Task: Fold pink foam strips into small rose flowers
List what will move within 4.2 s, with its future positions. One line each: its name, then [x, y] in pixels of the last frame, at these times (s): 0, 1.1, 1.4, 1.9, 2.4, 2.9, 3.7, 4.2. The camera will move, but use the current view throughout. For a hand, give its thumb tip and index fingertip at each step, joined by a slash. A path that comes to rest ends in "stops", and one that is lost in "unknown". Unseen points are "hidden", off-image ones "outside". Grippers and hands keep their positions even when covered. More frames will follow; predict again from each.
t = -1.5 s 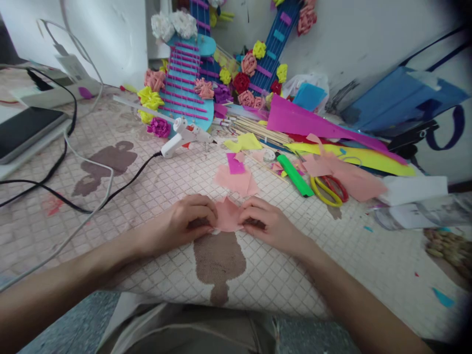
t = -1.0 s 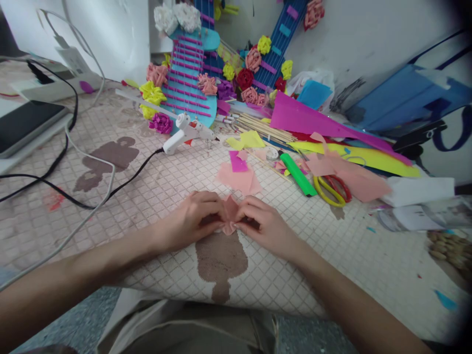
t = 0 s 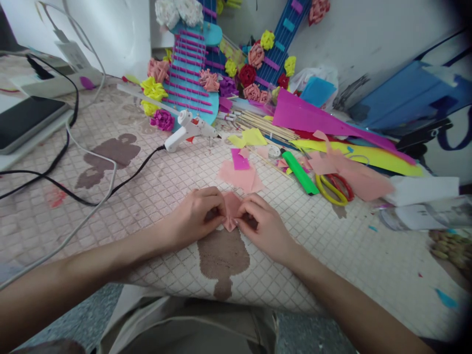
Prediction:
left hand: [223, 215]/[225, 222] [228, 216]/[227, 218] [229, 220]/[228, 219] [226, 230]/[227, 218] [225, 218]/[227, 218] [225, 215]/[225, 220] stops
right hand: [238, 218]/[239, 222] [239, 217]/[236, 220] [237, 221]/[235, 222] [233, 236]/[234, 222] [239, 219]/[239, 222] stops

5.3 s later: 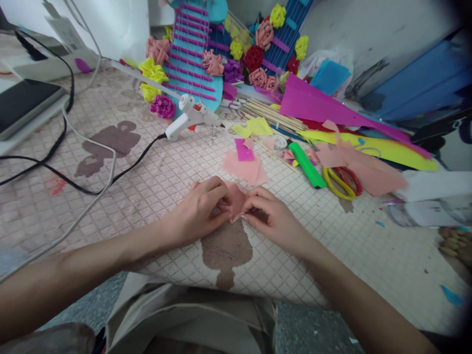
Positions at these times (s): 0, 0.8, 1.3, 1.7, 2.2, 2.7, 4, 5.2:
right hand: [245, 216]/[243, 219] [242, 210]/[242, 214] [241, 210]/[240, 211] [238, 218]/[238, 213] [237, 215]/[238, 209] [247, 218]/[245, 221] [238, 210]/[241, 214] [236, 219]/[238, 214]

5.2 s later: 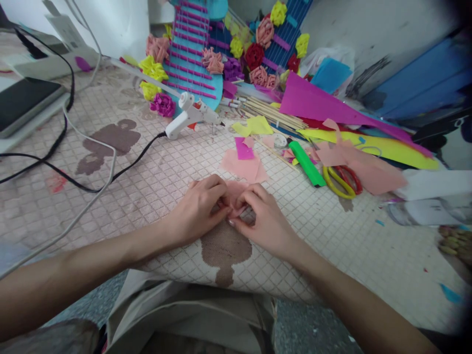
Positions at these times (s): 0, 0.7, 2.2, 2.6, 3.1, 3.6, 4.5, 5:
small pink foam sheet: [234, 199] [235, 199] [232, 201] [233, 201] [247, 187] [248, 188] [244, 198] [239, 198]
left hand: [229, 206]/[227, 207] [226, 201]/[228, 202] [232, 180]/[224, 187] [228, 186]/[227, 188] [240, 177]/[240, 172] [238, 175]/[241, 176] [236, 211]/[238, 203] [228, 205]/[228, 206]
right hand: [235, 217]/[237, 212] [243, 208]/[246, 205] [248, 192]/[246, 189] [245, 192]/[246, 191] [257, 185]/[268, 184] [262, 184]/[259, 184] [254, 204]/[251, 207] [252, 210]/[247, 211]

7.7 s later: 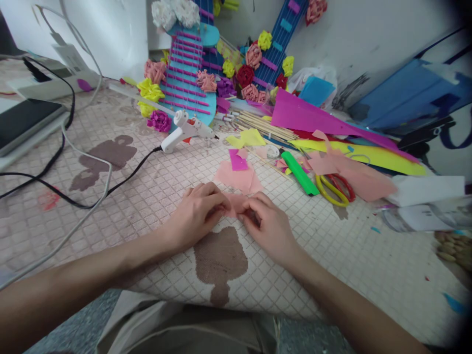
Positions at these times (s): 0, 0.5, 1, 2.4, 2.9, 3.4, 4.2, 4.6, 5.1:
small pink foam sheet: [234, 206] [233, 206] [234, 205] [235, 209] [233, 209] [232, 196] [232, 199] [227, 202] [227, 203]
left hand: [222, 209]/[227, 211] [226, 210]/[225, 212] [221, 208]/[223, 207] [224, 201]/[229, 200] [228, 198]/[230, 193] [229, 192]/[225, 192] [225, 212]/[220, 202] [209, 197]/[214, 198] [208, 195]/[220, 195]
right hand: [245, 215]/[241, 215] [242, 214]/[241, 215] [247, 215]/[244, 212] [250, 202]/[249, 202] [250, 206]/[248, 209] [259, 194]/[257, 193] [249, 214]/[239, 212] [242, 217]/[240, 215] [243, 212]/[239, 214]

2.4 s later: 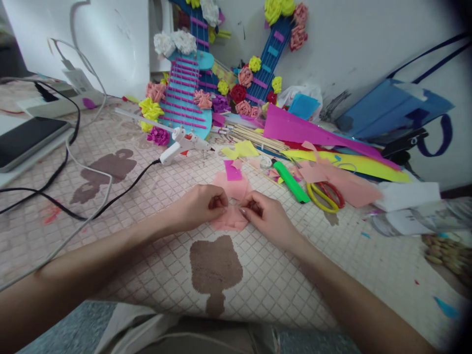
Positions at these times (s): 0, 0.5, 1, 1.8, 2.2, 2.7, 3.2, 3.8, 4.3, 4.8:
small pink foam sheet: [230, 218] [228, 218] [227, 205] [227, 209] [222, 211] [222, 213] [227, 218] stops
left hand: [220, 210]/[224, 209] [223, 208]/[226, 202] [224, 202]/[220, 202] [220, 221]/[216, 212] [205, 207]/[210, 208] [205, 204]/[216, 205] [217, 211]/[219, 213] [213, 221]/[223, 219] [217, 216]/[220, 216] [216, 217]/[217, 220]
right hand: [245, 210]/[243, 211] [244, 215]/[242, 217] [252, 204]/[250, 202] [243, 222]/[234, 221] [237, 226]/[235, 223] [238, 220]/[234, 223] [240, 217]/[238, 218] [238, 226]/[229, 225] [241, 221]/[235, 221] [237, 226]/[233, 225]

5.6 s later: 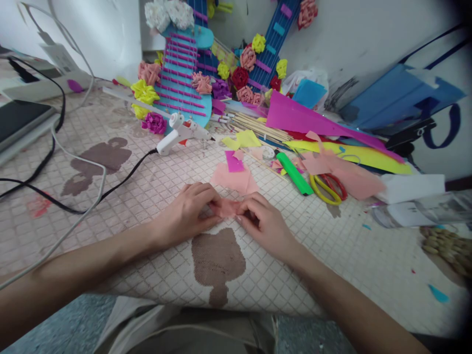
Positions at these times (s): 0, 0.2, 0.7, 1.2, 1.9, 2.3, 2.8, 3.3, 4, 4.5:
right hand: [241, 217]/[240, 219] [241, 218]/[239, 218] [241, 215]/[239, 218] [239, 214]/[240, 217] [240, 213]/[240, 217] [241, 213]/[240, 217] [240, 213]/[235, 214] [237, 211]/[237, 212] [239, 216]/[232, 209] [237, 216]/[231, 214]

